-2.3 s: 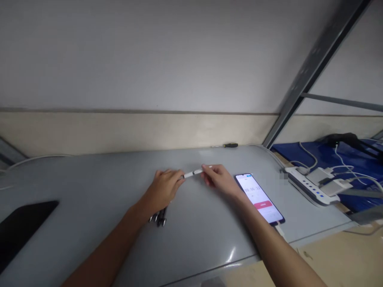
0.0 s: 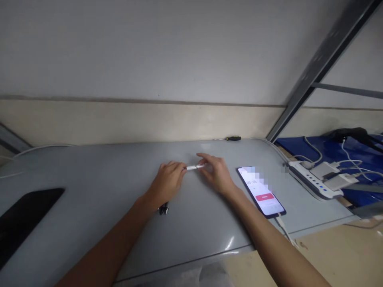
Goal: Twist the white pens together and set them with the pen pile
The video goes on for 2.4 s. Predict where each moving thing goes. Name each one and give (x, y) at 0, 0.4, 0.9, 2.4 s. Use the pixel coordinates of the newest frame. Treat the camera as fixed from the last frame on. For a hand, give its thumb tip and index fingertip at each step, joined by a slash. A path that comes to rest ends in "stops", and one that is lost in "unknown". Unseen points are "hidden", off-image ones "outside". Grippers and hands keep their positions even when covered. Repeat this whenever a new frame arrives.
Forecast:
right hand: (200, 169)/(194, 160) (200, 165)/(200, 169) stops

